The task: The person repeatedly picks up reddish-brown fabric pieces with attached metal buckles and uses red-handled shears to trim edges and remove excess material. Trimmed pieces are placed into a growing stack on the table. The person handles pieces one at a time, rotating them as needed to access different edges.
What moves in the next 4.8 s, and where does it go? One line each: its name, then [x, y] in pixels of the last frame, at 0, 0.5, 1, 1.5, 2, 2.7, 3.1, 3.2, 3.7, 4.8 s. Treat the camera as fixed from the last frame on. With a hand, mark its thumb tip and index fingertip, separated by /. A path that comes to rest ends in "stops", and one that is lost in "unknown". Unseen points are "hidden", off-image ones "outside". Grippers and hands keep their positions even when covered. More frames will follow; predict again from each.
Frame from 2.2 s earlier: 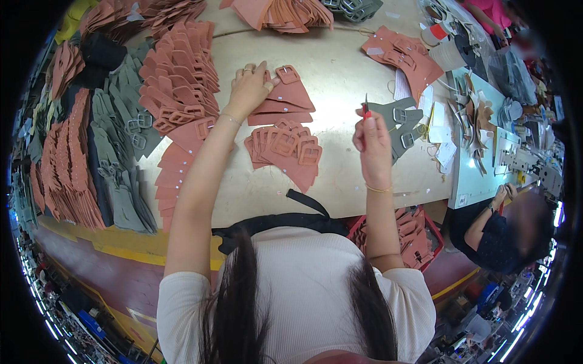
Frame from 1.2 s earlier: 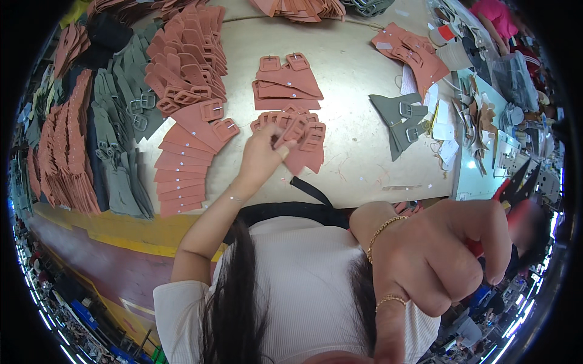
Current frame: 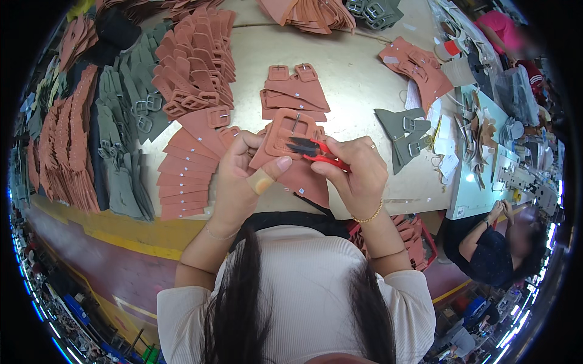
red-handled thread snips: [319, 152] [316, 152] [345, 152] [365, 141] [325, 156] [322, 156] [340, 159] [320, 171] [334, 161] [333, 147]
reddish-brown piece with two buckles: [293, 159] [297, 161] [298, 140] [281, 172] [274, 155] [275, 156] [271, 150] [273, 150] [284, 161] [277, 159]
left hand: [284, 159]/[272, 145] [291, 163]/[279, 156] [270, 145]/[278, 144] [239, 122]/[280, 111] [282, 161]/[264, 103] [285, 162]/[263, 106] [278, 153]/[259, 103] [279, 152]/[259, 101] [275, 148]/[282, 120] [273, 140]/[282, 140]
right hand: [310, 171]/[331, 144] [309, 164]/[327, 144] [301, 162]/[321, 141] [357, 146]/[350, 117] [321, 166]/[332, 144] [318, 167]/[330, 144] [311, 168]/[324, 151] [298, 175]/[309, 161] [323, 158]/[320, 133] [331, 158]/[340, 139]

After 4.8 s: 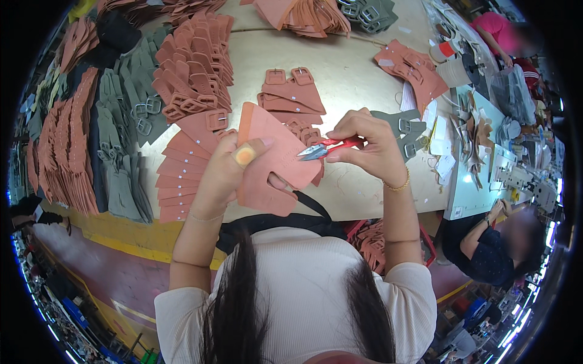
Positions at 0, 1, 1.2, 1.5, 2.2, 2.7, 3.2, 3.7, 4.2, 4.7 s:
red-handled thread snips: [328, 147] [308, 162] [312, 160] [314, 161] [370, 143] [372, 133] [327, 153] [341, 148] [318, 159] [316, 156]
reddish-brown piece with two buckles: [273, 159] [273, 148] [276, 148] [276, 148] [295, 81] stops
left hand: [269, 141]/[278, 141] [265, 112]/[276, 116] [270, 112]/[283, 120] [270, 112]/[281, 118] [314, 84]/[311, 61] [295, 135]/[290, 104] [286, 153]/[290, 128] [284, 153]/[285, 133] [294, 161]/[288, 129] [297, 164]/[289, 130]
right hand: [326, 158]/[335, 140] [310, 179]/[313, 153] [313, 175]/[316, 151] [315, 174]/[316, 148] [361, 149]/[368, 136] [383, 131]/[359, 122] [317, 162]/[325, 142] [330, 152]/[336, 141] [313, 165]/[322, 148] [311, 161]/[318, 145]

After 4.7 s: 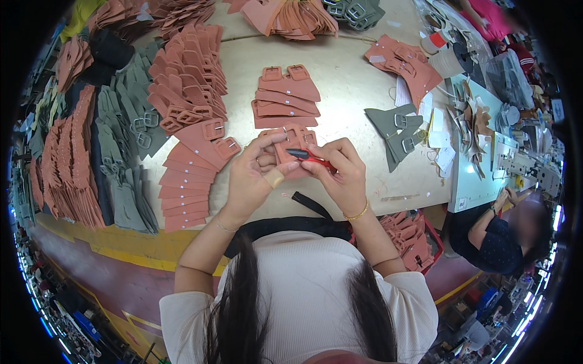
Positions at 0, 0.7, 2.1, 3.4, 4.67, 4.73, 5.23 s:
red-handled thread snips: [311, 158] [333, 137] [310, 149] [330, 134] [320, 143] [319, 142] [367, 150]
reddish-brown piece with two buckles: [295, 157] [300, 160] [289, 152] [289, 147] [273, 148] [272, 148] [263, 140]
left hand: [292, 167]/[283, 135] [284, 164]/[277, 140] [278, 158]/[273, 154] [268, 133]/[286, 124] [275, 153]/[283, 145] [273, 152]/[282, 142] [265, 143]/[271, 129]
right hand: [306, 164]/[312, 148] [314, 143]/[315, 134] [309, 160]/[321, 142] [312, 135]/[308, 134] [315, 154]/[329, 138] [314, 154]/[328, 139] [331, 143]/[327, 141]

